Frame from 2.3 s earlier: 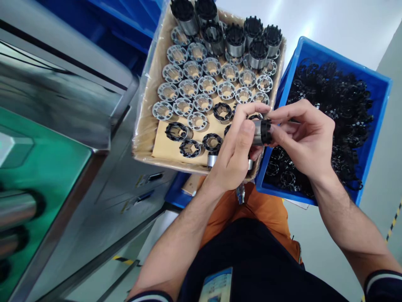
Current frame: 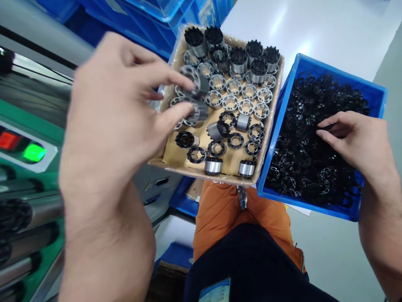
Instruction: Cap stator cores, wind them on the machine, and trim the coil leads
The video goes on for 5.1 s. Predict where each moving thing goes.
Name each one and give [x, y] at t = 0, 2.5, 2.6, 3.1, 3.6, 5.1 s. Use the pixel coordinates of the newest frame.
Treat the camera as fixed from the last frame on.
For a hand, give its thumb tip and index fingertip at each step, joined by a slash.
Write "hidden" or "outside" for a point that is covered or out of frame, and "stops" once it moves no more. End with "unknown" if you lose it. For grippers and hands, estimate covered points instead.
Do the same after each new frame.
steel stator core: [193, 81] [259, 144] [255, 139] [252, 132] [260, 141] [219, 132]
black plastic end cap: hidden [269, 143] [275, 136] [288, 144] [273, 141] [210, 127]
left hand: [212, 99]/[198, 95] [257, 137]/[276, 129] [244, 135]/[267, 134] [248, 133]/[263, 114] [252, 136]/[268, 127] [238, 148]/[214, 107]
right hand: [321, 133]/[317, 128] [263, 157]/[266, 144] [268, 153]/[274, 136] [276, 144]/[279, 130] [267, 137]/[270, 125] [295, 135]/[294, 119]

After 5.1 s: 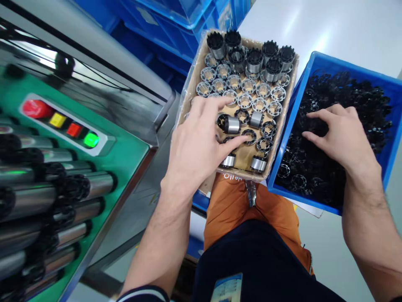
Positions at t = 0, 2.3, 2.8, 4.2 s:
black plastic end cap: hidden [275, 138] [273, 137] [281, 132]
right hand: [306, 133]/[306, 116] [270, 156]/[274, 131] [272, 156]/[275, 129] [275, 153]/[285, 119]

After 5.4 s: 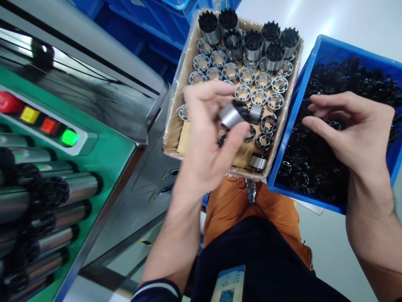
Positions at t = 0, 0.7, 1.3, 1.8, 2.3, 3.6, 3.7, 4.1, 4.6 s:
steel stator core: [231, 117] [239, 162] stops
steel stator core: hidden hidden [206, 84] [267, 113] [273, 134] [277, 138] [277, 140] [280, 145] [266, 138]
steel stator core: hidden hidden [200, 106] [247, 147] [267, 159] stops
black plastic end cap: [242, 112] [246, 163] stops
black plastic end cap: hidden hidden [321, 117] [333, 121] [302, 128] [290, 143] [291, 144] [293, 145] [276, 141]
black plastic end cap: hidden hidden hidden hidden [323, 126] [307, 134] [306, 132] [301, 126] [313, 122]
left hand: [257, 133]/[249, 104] [234, 147]/[232, 137] [211, 96]/[200, 86] [266, 83]/[258, 107] [275, 116]/[276, 125] [281, 139]/[291, 122] [282, 138]/[291, 123] [281, 134]/[290, 123] [262, 99]/[274, 116]
right hand: [298, 127]/[302, 105] [304, 126]/[304, 120] [317, 120]/[317, 115] [314, 119]/[330, 124] [293, 150]/[307, 136] [276, 167]/[287, 142] unknown

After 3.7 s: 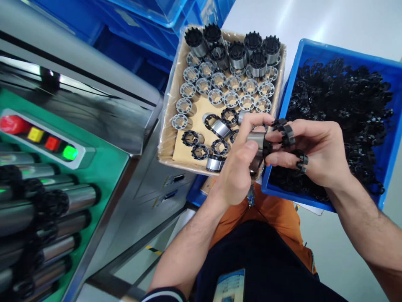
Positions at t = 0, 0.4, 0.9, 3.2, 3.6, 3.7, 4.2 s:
steel stator core: [256, 144] [258, 149] [239, 144] [205, 134] stops
steel stator core: [256, 164] [254, 164] [251, 164] hidden [198, 142] [216, 136] [250, 149]
black plastic end cap: [267, 147] [267, 149] [249, 146] [198, 136] [199, 137] stops
black plastic end cap: [285, 134] [278, 128] [287, 125] [298, 133] [295, 133] [296, 134] [307, 122]
left hand: [262, 141]/[274, 126] [258, 138]/[274, 126] [234, 107]/[255, 120] [221, 148]/[207, 122] [226, 145]/[196, 100] [235, 139]/[217, 107] [207, 127]/[267, 154]

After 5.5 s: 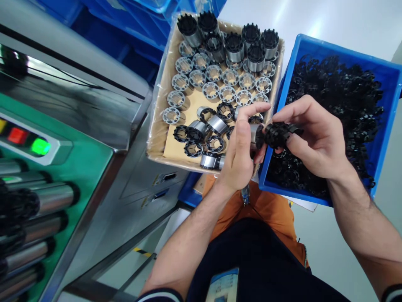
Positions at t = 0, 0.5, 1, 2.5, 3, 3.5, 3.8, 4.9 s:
steel stator core: [256, 136] [260, 136] hidden [259, 134] [262, 135] [188, 89] [189, 97] hidden
black plastic end cap: [271, 135] [269, 139] [271, 141] [270, 137] [271, 137] [177, 90] [197, 103] hidden
black plastic end cap: [290, 131] [287, 135] [288, 137] [286, 137] [285, 138] [299, 110] [288, 117] [279, 123]
left hand: [237, 128]/[268, 112] [255, 127]/[272, 119] unknown
right hand: [280, 133]/[266, 122] [280, 136]/[265, 133] [282, 141]/[265, 133] [276, 139]/[271, 131] [277, 134]/[270, 133] [288, 116]/[299, 100] [277, 123]/[293, 111] [268, 147]/[274, 108]

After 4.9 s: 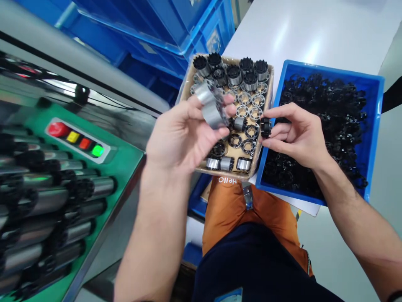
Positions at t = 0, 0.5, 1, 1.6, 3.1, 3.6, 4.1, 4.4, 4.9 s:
steel stator core: hidden [244, 132] [248, 135] [238, 141] hidden [247, 137] [249, 139] [251, 141] [221, 122]
black plastic end cap: [266, 128] [254, 133] [254, 135] [246, 144] [255, 137] [254, 136] [255, 140] [258, 141] [210, 124]
right hand: [257, 147]/[261, 116] [251, 154]/[254, 126] [253, 149]/[251, 129] [290, 132]/[290, 125] [252, 151]/[249, 128] [254, 151]/[252, 128] [251, 157]/[251, 133] [255, 156]/[253, 134] [266, 135]/[263, 120]

